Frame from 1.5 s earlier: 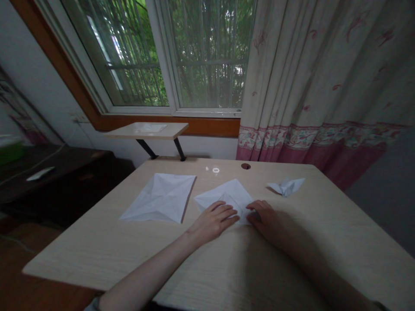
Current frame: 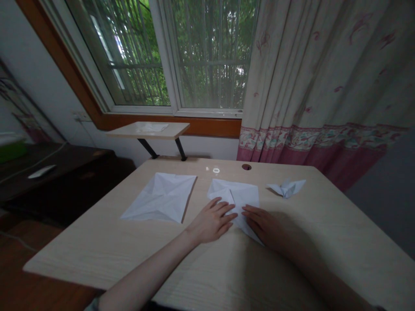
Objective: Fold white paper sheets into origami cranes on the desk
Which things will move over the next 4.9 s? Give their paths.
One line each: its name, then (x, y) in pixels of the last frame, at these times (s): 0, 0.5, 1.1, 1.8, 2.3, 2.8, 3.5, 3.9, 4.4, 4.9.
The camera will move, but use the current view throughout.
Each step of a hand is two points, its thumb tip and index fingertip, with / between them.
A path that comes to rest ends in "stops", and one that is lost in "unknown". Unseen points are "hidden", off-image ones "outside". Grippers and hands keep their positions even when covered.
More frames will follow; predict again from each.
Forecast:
left hand: (232, 225)/(239, 217) (233, 228)/(237, 222) (231, 220)/(233, 215) (229, 215)/(228, 215) (228, 212)/(226, 211) (230, 218)/(223, 216) (236, 231)/(223, 226) (240, 242)/(226, 231) (246, 257)/(230, 237) (246, 252)/(232, 234)

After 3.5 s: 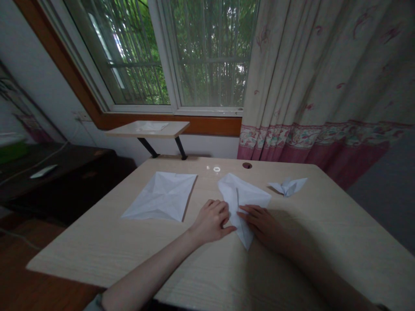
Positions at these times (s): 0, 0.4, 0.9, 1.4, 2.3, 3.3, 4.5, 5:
left hand: (237, 229)/(224, 224) (241, 240)/(226, 230) (247, 255)/(231, 235) (247, 250)/(233, 232) (233, 216)/(230, 221) (236, 226)/(236, 221) (229, 216)/(228, 202) (222, 207)/(229, 204)

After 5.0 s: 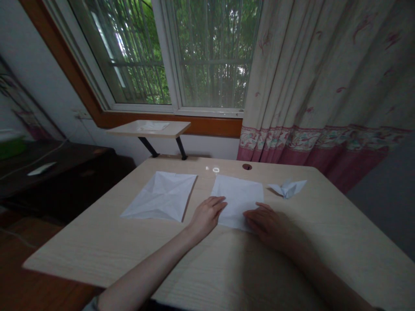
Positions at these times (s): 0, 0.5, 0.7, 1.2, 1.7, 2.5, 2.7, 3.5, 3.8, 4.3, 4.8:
left hand: (222, 208)/(228, 205) (235, 232)/(232, 209) (235, 232)/(232, 215) (230, 214)/(231, 213) (227, 208)/(224, 207) (227, 210)/(229, 207) (228, 213)/(231, 209) (230, 220)/(238, 219) (233, 225)/(238, 223) (232, 228)/(233, 208) (232, 225)/(233, 212)
right hand: (252, 221)/(241, 218) (249, 230)/(240, 213) (248, 232)/(240, 213) (252, 223)/(244, 217) (257, 206)/(257, 207) (258, 207)/(257, 195) (258, 209)/(255, 204) (257, 212)/(247, 210) (256, 210)/(248, 207) (254, 215)/(246, 210) (253, 219)/(243, 222)

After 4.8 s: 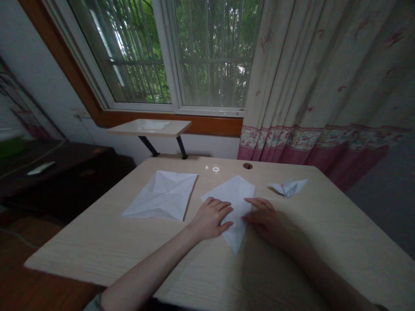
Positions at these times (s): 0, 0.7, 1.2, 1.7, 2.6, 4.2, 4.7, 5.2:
right hand: (254, 218)/(244, 221) (254, 217)/(242, 216) (257, 214)/(247, 216) (255, 210)/(256, 216) (253, 216)/(251, 219) (243, 241)/(249, 248) (242, 252)/(249, 254) (248, 224)/(245, 229)

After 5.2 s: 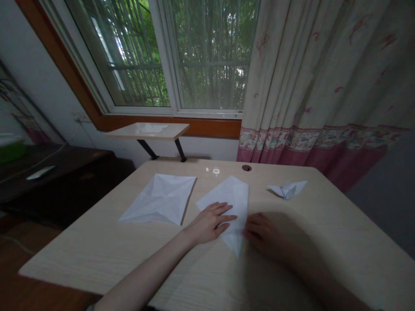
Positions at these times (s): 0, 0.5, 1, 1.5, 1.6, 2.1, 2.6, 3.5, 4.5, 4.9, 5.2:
white origami paper sheet: (229, 208) (229, 207) (230, 206) (230, 205) (232, 205) (233, 204) (235, 205) (234, 199) (230, 203) stops
left hand: (228, 226)/(237, 219) (227, 223)/(237, 219) (224, 221)/(236, 217) (220, 216)/(233, 213) (222, 216)/(233, 212) (225, 220)/(235, 218) (232, 235)/(234, 228) (224, 210)/(227, 211) (224, 217)/(238, 208) (232, 224)/(238, 213) (232, 223)/(238, 214)
right hand: (247, 227)/(244, 232) (255, 213)/(250, 215) (253, 215)/(249, 216) (256, 216)/(249, 211) (257, 216)/(249, 209) (251, 222)/(244, 218) (247, 225)/(244, 226) (251, 219)/(247, 222) (254, 212)/(255, 220) (254, 214)/(253, 217) (254, 217)/(247, 207)

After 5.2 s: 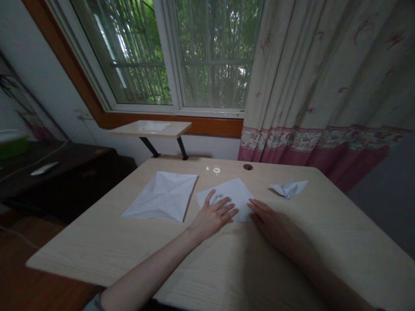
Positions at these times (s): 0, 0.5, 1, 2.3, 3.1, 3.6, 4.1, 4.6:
white origami paper sheet: (232, 201) (232, 201) (233, 201) (236, 198) (235, 200) (234, 200) (236, 200) (242, 204)
left hand: (233, 221)/(239, 212) (233, 220)/(237, 214) (231, 216)/(236, 202) (219, 197)/(216, 204) (221, 208)/(231, 203) (228, 215)/(237, 212) (227, 214)/(236, 211) (227, 215)/(233, 210)
right hand: (255, 215)/(248, 206) (256, 216)/(247, 206) (255, 214)/(248, 206) (260, 206)/(260, 212) (254, 211)/(254, 216) (253, 216)/(246, 208) (252, 220)/(242, 210) (251, 222)/(244, 218)

